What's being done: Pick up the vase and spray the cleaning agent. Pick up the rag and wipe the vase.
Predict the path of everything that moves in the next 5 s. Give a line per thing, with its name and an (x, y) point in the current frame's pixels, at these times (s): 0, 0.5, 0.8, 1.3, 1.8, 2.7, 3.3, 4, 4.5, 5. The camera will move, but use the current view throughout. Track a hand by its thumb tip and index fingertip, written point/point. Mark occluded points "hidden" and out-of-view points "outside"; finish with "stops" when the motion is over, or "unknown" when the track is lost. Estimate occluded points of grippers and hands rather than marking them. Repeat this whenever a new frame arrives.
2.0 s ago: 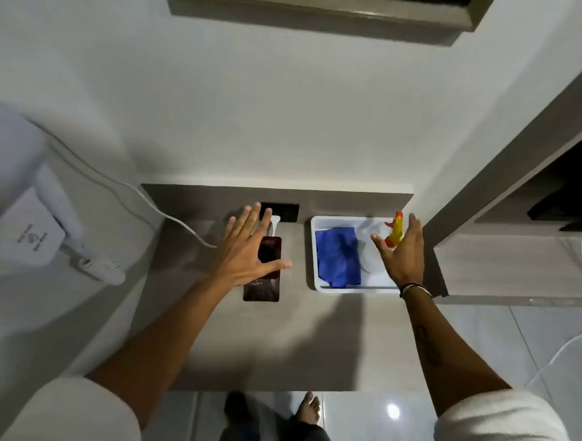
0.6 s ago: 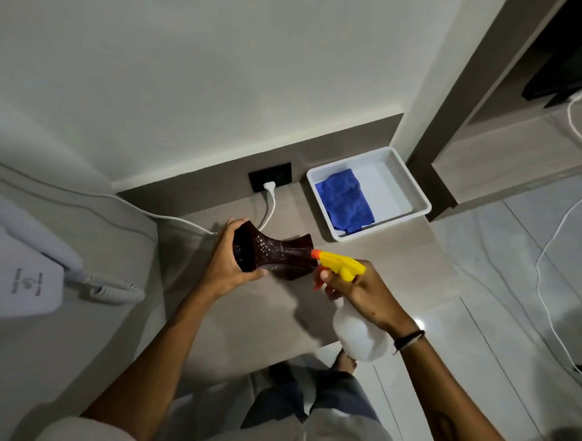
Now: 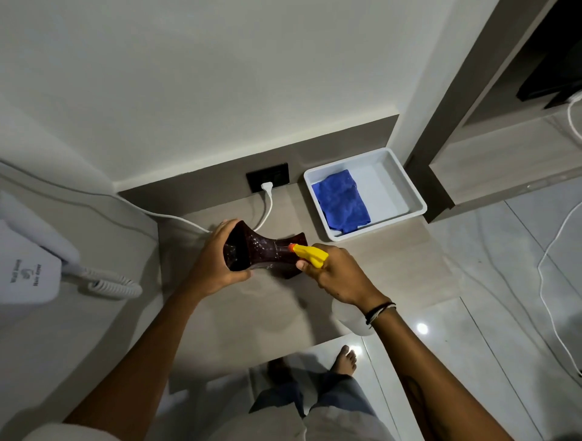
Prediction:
dark red glossy vase: (266, 250) (264, 252) (262, 264) (267, 265) (265, 252) (264, 260) (265, 262) (261, 265) (267, 265) (273, 256)
white spray bottle with yellow and red trigger: (340, 293) (349, 291) (341, 298) (353, 301) (339, 300) (354, 300) (351, 303) (361, 300) (401, 186) (389, 178)
left hand: (253, 273)/(240, 222) (255, 266)/(241, 234) (250, 246)/(236, 240) (248, 296)/(234, 242) (250, 245)/(237, 250) (266, 229)/(228, 231) (269, 272)/(249, 227) (258, 252)/(239, 252) (276, 281)/(259, 228) (281, 282)/(262, 230)
right hand: (296, 260)/(298, 264) (305, 258)/(312, 258) (293, 269)/(286, 253) (307, 271)/(313, 268) (291, 271)/(287, 259) (312, 270)/(326, 274) (308, 276)/(320, 278) (320, 274)/(332, 274) (393, 162)/(397, 150) (388, 164)/(393, 151)

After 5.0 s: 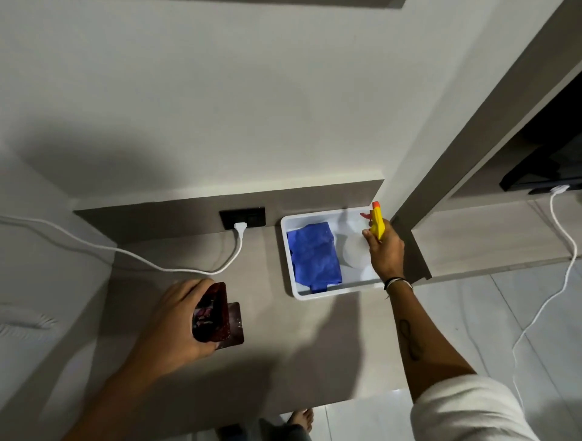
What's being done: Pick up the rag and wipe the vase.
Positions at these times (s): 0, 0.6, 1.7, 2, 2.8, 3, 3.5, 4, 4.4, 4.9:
dark red glossy vase: (217, 317) (217, 314) (212, 314) (225, 327) (214, 336) (212, 335) (210, 334) (222, 333) (241, 314) (229, 319)
blue rag: (314, 256) (308, 254) (334, 293) (294, 355) (205, 328) (253, 321) (249, 322) (284, 331) (299, 335) (278, 329)
left hand: (219, 350)/(214, 283) (218, 346)/(212, 285) (205, 328)/(190, 276) (200, 356)/(198, 293) (183, 373)/(192, 316) (183, 374)/(190, 309) (183, 373)/(187, 305) (196, 351)/(194, 296) (211, 303)/(209, 285) (201, 354)/(201, 296)
right hand: (364, 231)/(370, 217) (301, 278)/(302, 237) (337, 307)/(342, 287) (294, 368)/(300, 338) (219, 373)/(210, 324) (256, 355)/(255, 312) (245, 358)/(244, 314) (294, 352)/(297, 317) (305, 351)/(308, 315) (280, 352)/(290, 315)

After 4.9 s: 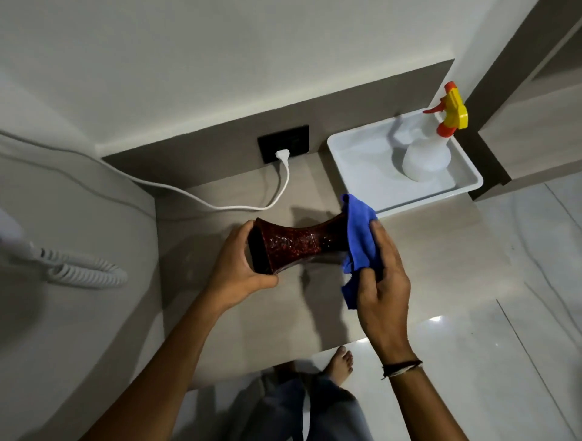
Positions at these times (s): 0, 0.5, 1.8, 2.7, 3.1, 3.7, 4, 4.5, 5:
dark red glossy vase: (302, 244) (293, 252) (294, 254) (302, 246) (291, 246) (300, 249) (302, 251) (288, 248) (301, 244)
blue rag: (361, 246) (325, 239) (365, 252) (347, 266) (316, 236) (288, 242) (287, 235) (357, 264) (348, 257)
left hand: (280, 282)/(265, 224) (269, 287)/(259, 235) (279, 257)/(264, 225) (286, 277)/(270, 208) (285, 276)/(265, 218) (276, 281)/(256, 230) (278, 280)/(265, 227) (275, 253)/(249, 228) (287, 281)/(262, 202)
right hand: (369, 269)/(375, 226) (340, 270)/(326, 230) (381, 271)/(378, 233) (362, 277)/(351, 245) (335, 274)/(335, 226) (309, 289)/(294, 239) (290, 285)/(281, 240) (374, 277)/(371, 242) (362, 266)/(349, 232)

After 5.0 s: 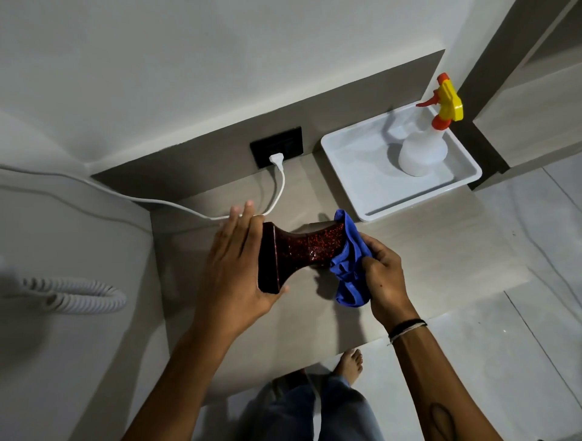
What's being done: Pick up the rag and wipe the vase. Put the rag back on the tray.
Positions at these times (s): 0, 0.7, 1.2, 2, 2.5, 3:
dark red glossy vase: (301, 251) (299, 252) (297, 256) (291, 254) (300, 236) (304, 228)
blue rag: (350, 259) (297, 240) (266, 246) (335, 231) (364, 149) (358, 161)
left hand: (290, 290)/(258, 211) (281, 284)/(266, 236) (269, 286)/(248, 243) (272, 292)/(249, 228) (314, 276)/(277, 208) (345, 247)/(283, 202)
right hand: (365, 268)/(350, 234) (315, 281)/(309, 230) (280, 305)/(263, 257) (357, 279)/(335, 239) (389, 182)/(367, 152) (355, 193)/(347, 174)

